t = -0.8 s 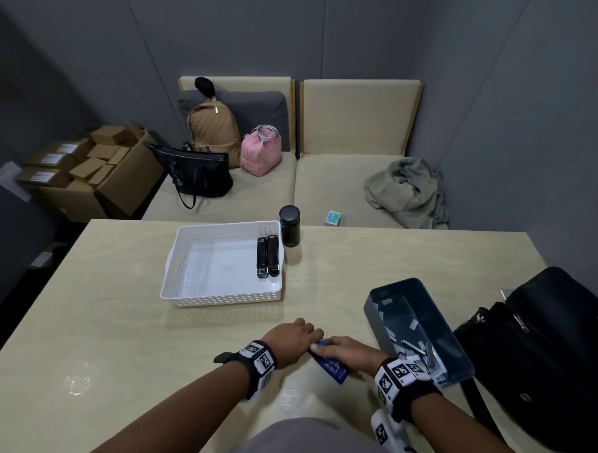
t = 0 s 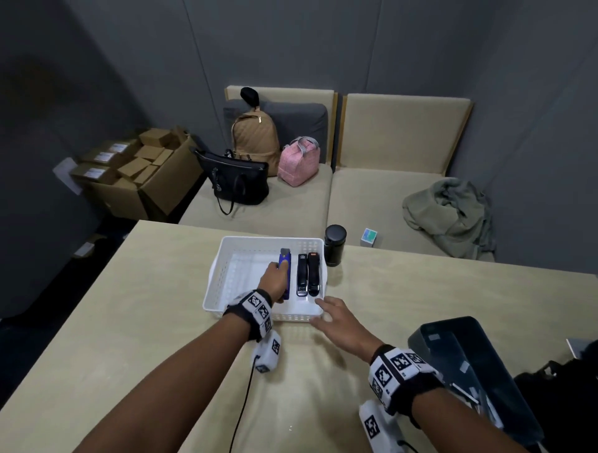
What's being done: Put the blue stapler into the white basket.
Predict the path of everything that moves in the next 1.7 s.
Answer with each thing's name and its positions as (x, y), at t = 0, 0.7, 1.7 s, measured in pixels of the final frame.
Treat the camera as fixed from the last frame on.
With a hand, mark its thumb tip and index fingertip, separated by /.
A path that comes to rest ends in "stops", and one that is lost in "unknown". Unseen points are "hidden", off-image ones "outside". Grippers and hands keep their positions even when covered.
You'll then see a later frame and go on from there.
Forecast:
right hand: (311, 317)/(315, 300) (314, 335)/(316, 325) (307, 323)/(302, 299)

